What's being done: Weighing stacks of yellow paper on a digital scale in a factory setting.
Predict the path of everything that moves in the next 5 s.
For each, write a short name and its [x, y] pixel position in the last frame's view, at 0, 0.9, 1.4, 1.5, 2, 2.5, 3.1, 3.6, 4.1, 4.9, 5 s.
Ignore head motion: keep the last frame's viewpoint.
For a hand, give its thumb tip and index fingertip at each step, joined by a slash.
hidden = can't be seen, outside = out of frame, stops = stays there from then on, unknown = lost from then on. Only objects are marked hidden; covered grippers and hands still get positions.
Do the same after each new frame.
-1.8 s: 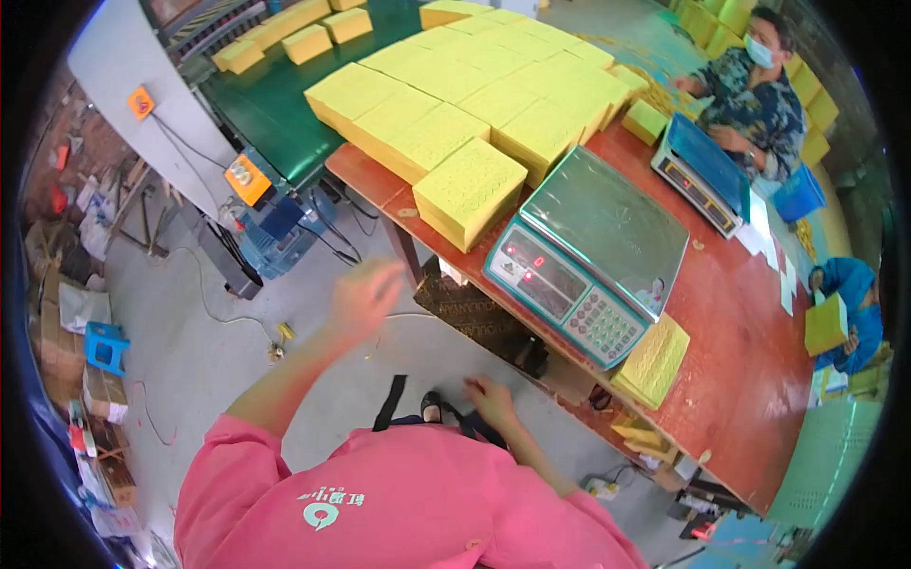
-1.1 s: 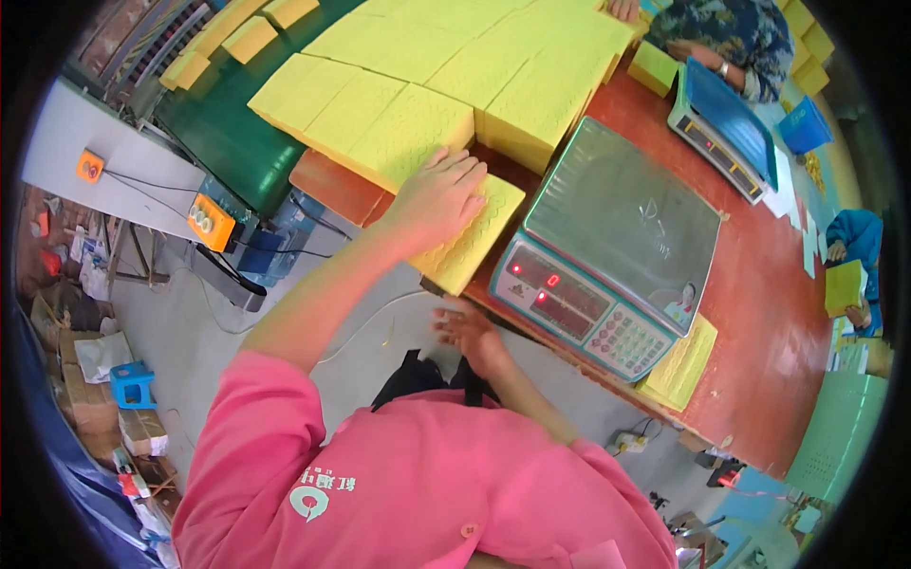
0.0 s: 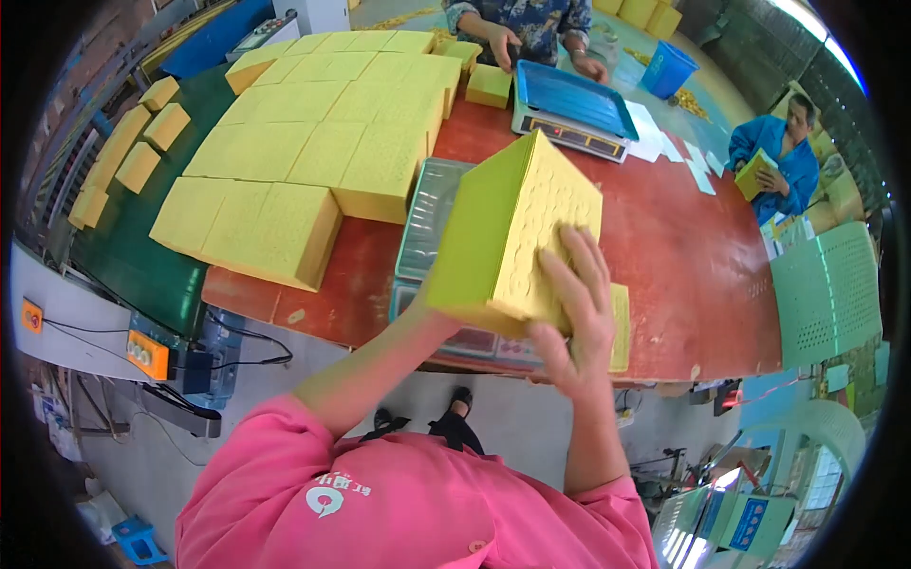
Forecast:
thick yellow paper stack: [515, 235] [584, 229] stops
thick yellow paper stack: [382, 178] [382, 176] [396, 175] [394, 177] [388, 185] [399, 178] [399, 178] [401, 190] [400, 284] [374, 320] [368, 329]
left hand: [475, 231]/[506, 224] [403, 142]/[396, 124] [408, 151]/[402, 133] [408, 153]/[402, 135] [399, 165]/[397, 146] [374, 244]/[380, 239] [453, 237]/[459, 237] [415, 165]/[395, 166] [424, 264]/[436, 233] [354, 355]/[391, 347] [322, 347]/[365, 342]
right hand: [529, 319]/[548, 259] [380, 360]/[369, 326] [361, 261]/[400, 231] [363, 258]/[405, 233] [355, 277]/[370, 252] [592, 337]/[604, 315] [637, 327]/[646, 302] [628, 341]/[630, 327] [439, 390]/[433, 381] [406, 304]/[425, 292] [407, 322]/[427, 306]

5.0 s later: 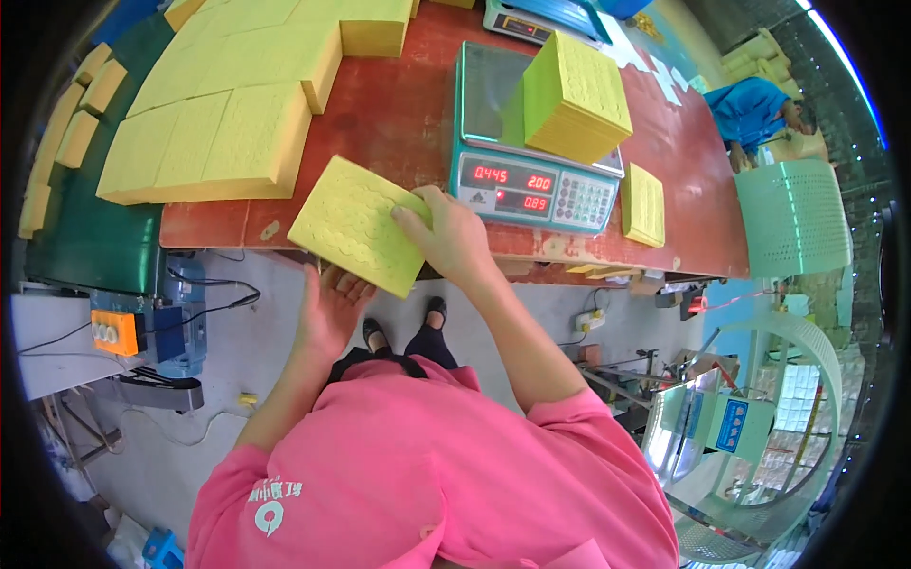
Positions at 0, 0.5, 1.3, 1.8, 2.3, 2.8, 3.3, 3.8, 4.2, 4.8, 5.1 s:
thick yellow paper stack: [362, 226] [358, 246] [631, 55] [625, 54] [614, 53] [616, 67] stops
left hand: [305, 264]/[349, 252] [328, 282]/[342, 259] [614, 12]/[579, 21] [598, 17]/[567, 24] [549, 20]/[543, 28] [505, 35]/[494, 39] [349, 207]/[338, 183] [355, 205]/[348, 179] [418, 157]/[426, 140] [642, 234]/[647, 221] [638, 242]/[638, 231]
right hand: [402, 214]/[419, 198] [414, 252]/[418, 227] [634, 72]/[614, 71] [624, 77]/[605, 74] [629, 87]/[611, 80] [642, 93]/[617, 83] [626, 240]/[620, 232] [624, 239]/[619, 232] [622, 241]/[619, 232] [633, 281]/[623, 274] [656, 280]/[649, 272]

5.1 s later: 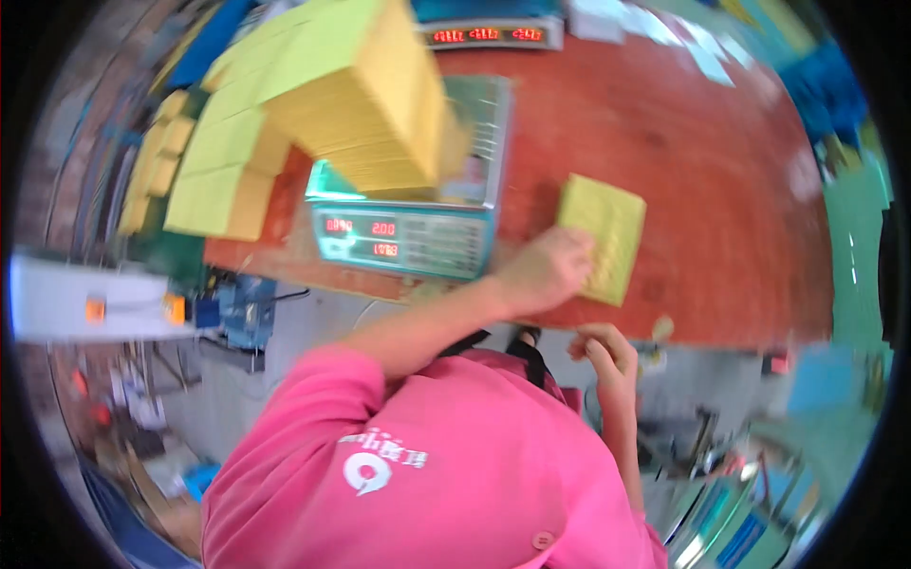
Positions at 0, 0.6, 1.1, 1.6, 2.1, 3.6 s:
thick yellow paper stack: [391, 154] [391, 154] [391, 154] [391, 154] [391, 154] [583, 190]
thick yellow paper stack: [349, 78] [349, 78] [349, 78] [349, 78] [349, 78] [530, 96]
left hand: [575, 286]/[578, 269] [384, 236]/[380, 219] [274, 107]/[274, 104] [313, 243]/[313, 229] [307, 248]/[310, 234] [463, 50]/[501, 82]
right hand: [589, 345]/[580, 332] [547, 307]/[529, 297] [474, 303]/[461, 290] [428, 309]/[421, 300] [427, 312]/[419, 307] [593, 232]/[580, 220]

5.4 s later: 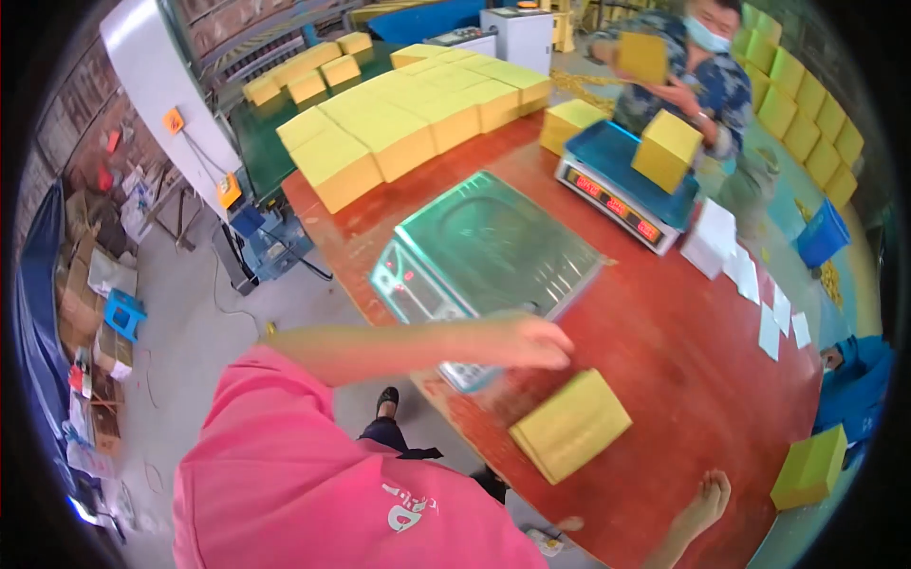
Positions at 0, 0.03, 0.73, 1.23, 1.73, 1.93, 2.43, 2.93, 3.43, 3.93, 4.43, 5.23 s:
thick yellow paper stack: [346, 175] [346, 175] [334, 169] [316, 214] [317, 222] [366, 192] [490, 202] [483, 221] stops
thick yellow paper stack: [399, 144] [399, 144] [399, 144] [399, 144] [399, 144] [399, 144] [399, 144] [406, 152] [363, 212] [319, 238] [315, 226] [495, 149]
left hand: [583, 380]/[588, 367] [531, 342]/[539, 335] [342, 176]/[347, 163] [316, 241]/[324, 216] [317, 224]/[331, 214] [353, 200]/[383, 207] [455, 210]/[483, 219] [423, 150]/[413, 123] [347, 229]/[375, 204] [296, 233]/[317, 240] [288, 234]/[305, 220] [472, 112]/[504, 140]
right hand: [719, 495]/[723, 484] [710, 477]/[714, 466] [355, 168]/[357, 155] [341, 270]/[339, 258] [297, 280]/[318, 254] [324, 251]/[344, 209] [486, 226]/[499, 188] [411, 230]/[423, 187] [373, 198]/[389, 178] [321, 241]/[350, 237] [330, 244]/[356, 244] [553, 195]/[543, 201]

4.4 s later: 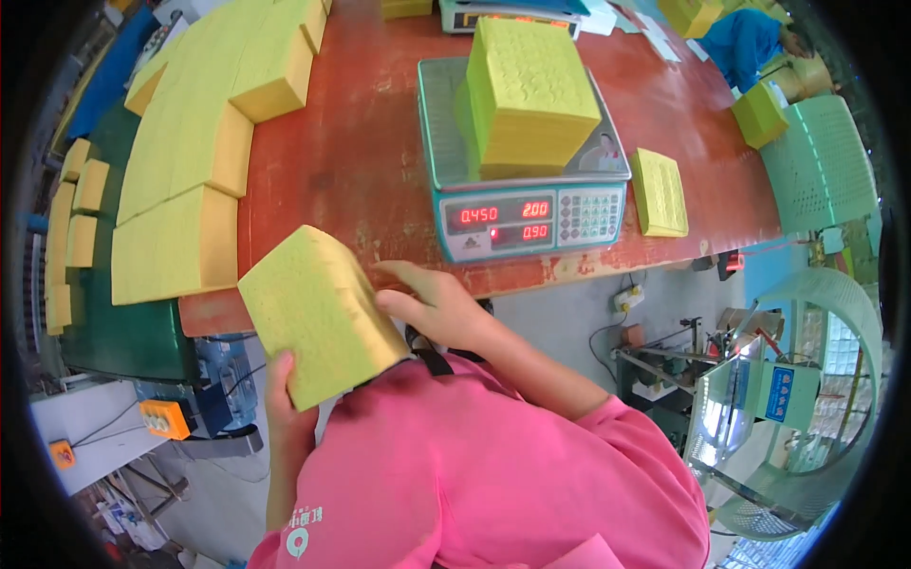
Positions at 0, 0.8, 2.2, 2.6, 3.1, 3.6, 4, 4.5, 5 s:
thick yellow paper stack: [530, 100] [530, 100] [519, 125] [529, 124] [529, 124] [526, 127] [556, 131] [643, 145] [715, 166]
thick yellow paper stack: [322, 316] [537, 20] [523, 36] [544, 70] [544, 70] [525, 25] [516, 86] [621, 83] [718, 121]
left hand: [304, 367]/[289, 330] outside/[492, 9] [436, 50]/[442, 51] [299, 225]/[306, 217] [347, 138]/[355, 134] outside/[477, 8] [487, 58]/[482, 81] [613, 61]/[604, 80] [735, 129]/[717, 136]
right hand: [381, 302]/[381, 268] [582, 43]/[558, 52] [599, 55]/[562, 47] [674, 146]/[643, 130] [656, 130]/[625, 112] [549, 54]/[528, 51] [578, 180]/[572, 156] [653, 198]/[630, 186] [727, 177]/[714, 172]

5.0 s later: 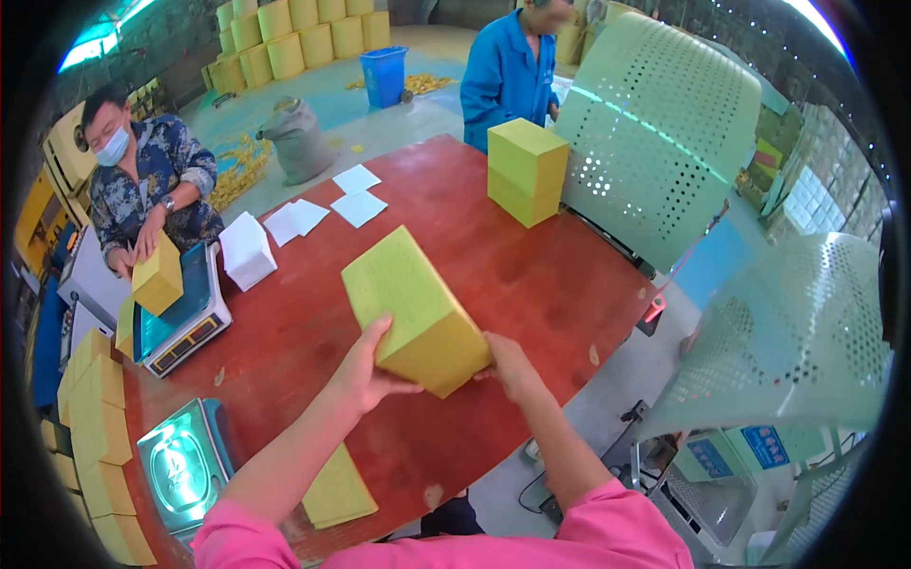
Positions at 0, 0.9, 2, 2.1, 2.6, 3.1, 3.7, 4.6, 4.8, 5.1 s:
thick yellow paper stack: [441, 346] [509, 207] [405, 266] stops
thick yellow paper stack: [400, 292] [508, 166] [454, 193] stops
thick yellow paper stack: [125, 541] [125, 541] [122, 535] [127, 535] [139, 549] [167, 565] [149, 552] [162, 470] stops
thick yellow paper stack: [107, 491] [107, 491] [107, 491] [107, 491] [107, 491] [107, 491] [107, 491] [113, 485] [120, 482] [150, 518]
left hand: [383, 315]/[402, 321] [501, 205]/[486, 190] unknown
right hand: [480, 335]/[466, 337] [557, 239]/[559, 233] [139, 546]/[129, 536] [123, 526]/[111, 513] [138, 545]/[132, 537] outside outside [157, 517]/[129, 492] [160, 541]/[140, 525] [153, 547]/[134, 529]

